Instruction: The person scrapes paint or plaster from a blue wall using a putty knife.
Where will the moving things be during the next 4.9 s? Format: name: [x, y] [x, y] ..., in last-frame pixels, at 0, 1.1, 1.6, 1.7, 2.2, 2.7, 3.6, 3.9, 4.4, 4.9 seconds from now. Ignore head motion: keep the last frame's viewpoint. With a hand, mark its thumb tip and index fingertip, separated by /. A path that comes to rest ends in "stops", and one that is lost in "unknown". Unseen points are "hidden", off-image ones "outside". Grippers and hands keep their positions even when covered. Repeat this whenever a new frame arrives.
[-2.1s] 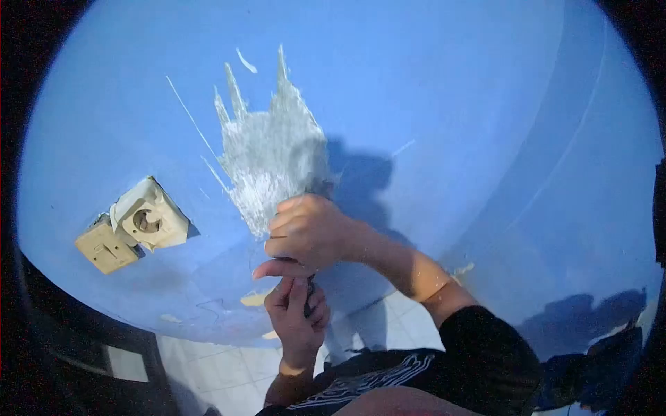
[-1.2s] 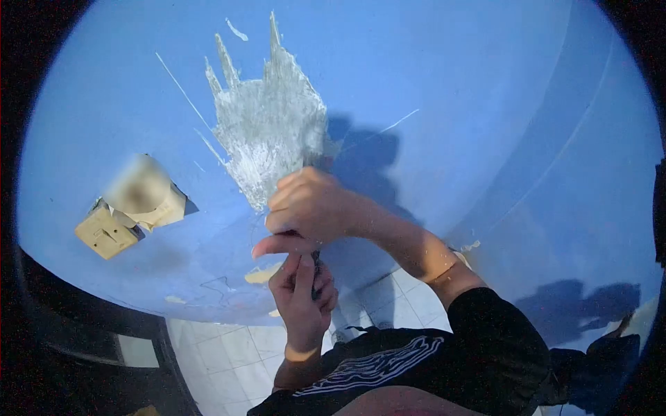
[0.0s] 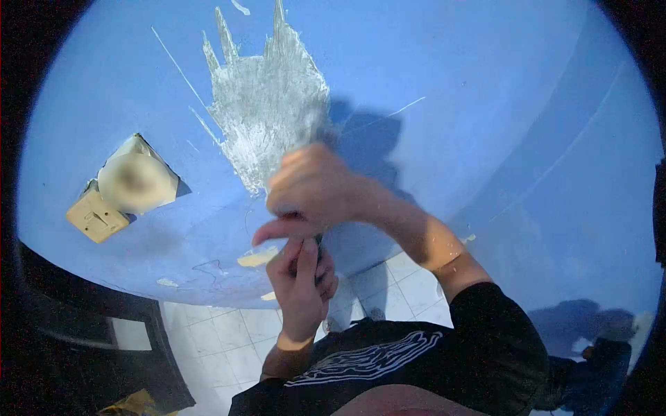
putty knife with black handle: [319, 213] [319, 209] [316, 206] [316, 204] [323, 201] [310, 218] [324, 180] [324, 202] [317, 198] [319, 206]
left hand: [311, 236]/[321, 240] [302, 234]/[310, 231] [296, 238]/[309, 238] [298, 226]/[309, 224] [307, 226]/[319, 231] [295, 234]/[304, 239] [301, 213]/[309, 213] [306, 232]/[314, 228] [302, 232]/[306, 204] [303, 236]/[305, 211]
right hand: [265, 244]/[304, 203] [261, 247]/[301, 203] [258, 248]/[298, 211] [250, 229]/[294, 195] [260, 230]/[304, 199] [258, 247]/[294, 213] [262, 228]/[292, 183] [270, 245]/[306, 202] [351, 153]/[344, 177] [336, 146]/[335, 182]

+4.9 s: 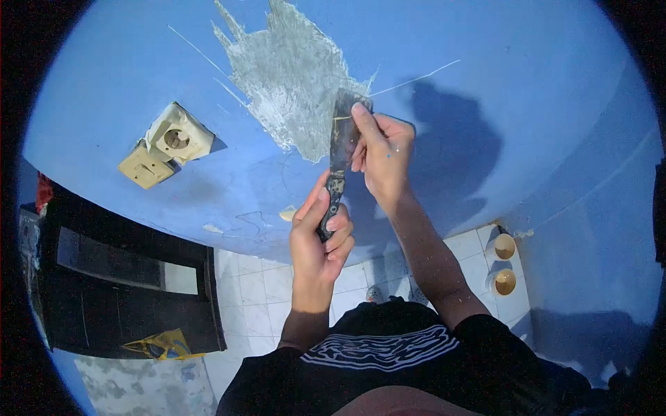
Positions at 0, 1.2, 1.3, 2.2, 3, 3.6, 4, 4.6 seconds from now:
putty knife with black handle: [339, 164] [343, 160] [339, 163] [344, 164] [356, 161] [368, 156] [359, 154] [365, 152]
left hand: [319, 192]/[330, 169] [323, 185]/[334, 161] [321, 188]/[333, 163] [326, 188]/[341, 167] [335, 180]/[352, 158] [342, 178]/[360, 158] [335, 176]/[352, 155] [341, 173]/[358, 151]
right hand: [358, 106]/[358, 142] [363, 96]/[362, 135] [357, 101]/[356, 135] [368, 104]/[366, 139] [388, 97]/[385, 140] [390, 96]/[389, 133] [390, 94]/[386, 128] [393, 89]/[389, 124]

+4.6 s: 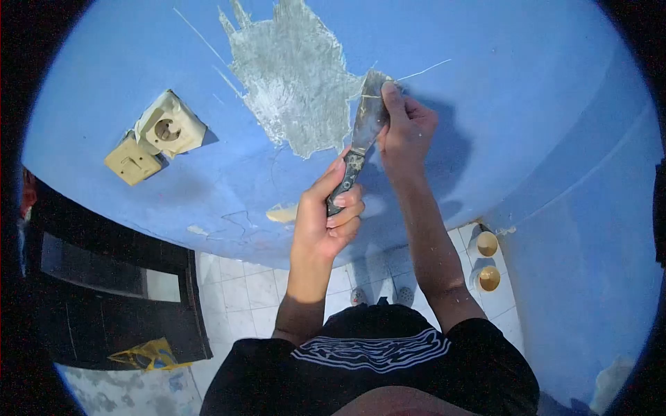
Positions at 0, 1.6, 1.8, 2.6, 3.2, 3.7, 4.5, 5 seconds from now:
putty knife with black handle: [360, 146] [334, 150] [343, 154] [336, 165] [389, 212] [419, 281] [401, 253] [342, 154]
left hand: [337, 166]/[352, 145] [323, 178]/[320, 148] [335, 172]/[333, 147] [325, 184]/[326, 160] [386, 237]/[379, 222] [433, 319]/[443, 314] [395, 269]/[399, 271] [333, 184]/[332, 156]
right hand: [389, 85]/[384, 118] [400, 195]/[395, 201] [423, 254]/[418, 247] [449, 281]/[442, 277] [397, 212]/[382, 207] [411, 279]/[414, 281] [406, 240]/[396, 242] [358, 105]/[352, 127]

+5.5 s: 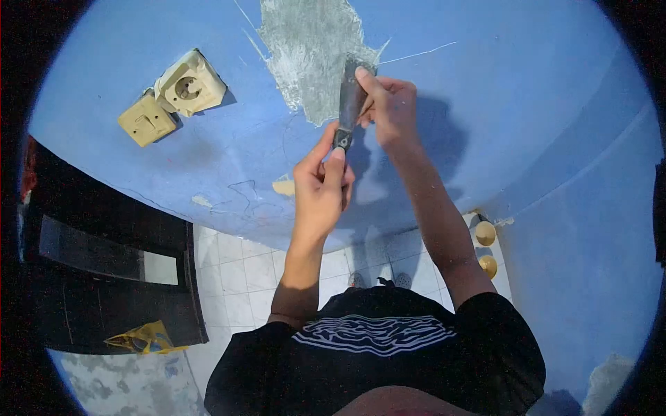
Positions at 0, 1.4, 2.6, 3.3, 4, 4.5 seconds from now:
putty knife with black handle: [347, 125] [360, 131] [374, 116] [391, 78] [347, 118] [340, 117]
left hand: [343, 150]/[337, 124] [357, 152]/[352, 127] [368, 141]/[360, 118] [385, 93]/[387, 69] [338, 153]/[341, 123] [328, 151]/[326, 118]
right hand: [363, 67]/[361, 97] [378, 73]/[372, 99] [383, 66]/[383, 93] [419, 30]/[410, 53] [365, 66]/[362, 91] [364, 66]/[357, 95]

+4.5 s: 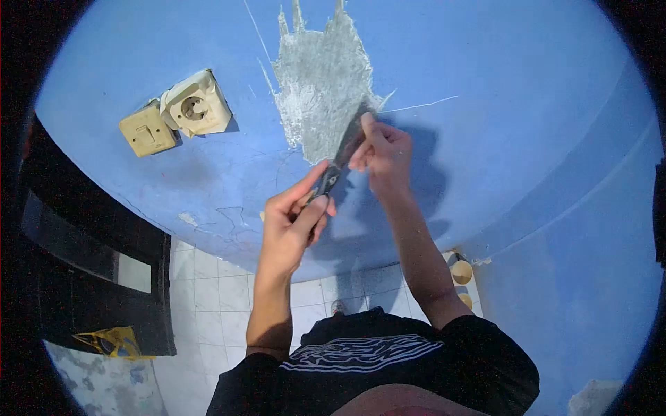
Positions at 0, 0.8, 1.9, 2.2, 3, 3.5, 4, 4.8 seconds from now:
putty knife with black handle: [339, 163] [314, 154] [340, 161] [347, 157] [323, 170] [333, 165] [335, 151] [323, 159]
left hand: [325, 196]/[326, 163] [297, 191]/[295, 166] [335, 195]/[330, 158] [337, 189]/[337, 153] [315, 197]/[314, 165] [327, 192]/[324, 161] [320, 181]/[320, 148] [311, 193]/[315, 158]
right hand: [368, 115]/[357, 142] [356, 102]/[355, 143] [369, 107]/[362, 140] [374, 102]/[363, 131] [357, 119]/[357, 158] [365, 116]/[368, 153] [364, 104]/[367, 145] [361, 110]/[358, 150]

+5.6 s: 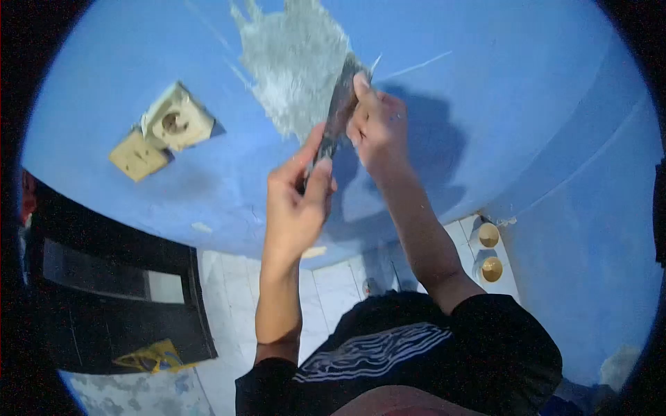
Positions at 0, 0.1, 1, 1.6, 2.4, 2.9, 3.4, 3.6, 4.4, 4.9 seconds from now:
putty knife with black handle: [332, 133] [330, 136] [322, 127] [354, 112] [368, 141] [372, 143] [384, 139] [388, 136] [385, 135] [382, 135]
left hand: [328, 160]/[324, 125] [325, 170]/[322, 137] [311, 145]/[297, 151] [346, 135]/[334, 133] [361, 168]/[354, 146] [367, 164]/[360, 143] [379, 157]/[370, 140] [388, 160]/[374, 143] [383, 158]/[373, 142] [381, 157]/[368, 140]
right hand: [357, 72]/[368, 112] [357, 79]/[366, 118] [359, 71]/[359, 114] [391, 63]/[387, 104] [380, 84]/[377, 104] [383, 86]/[378, 102] [385, 77]/[393, 105] [383, 76]/[400, 105] [384, 72]/[392, 99] [384, 70]/[390, 99]

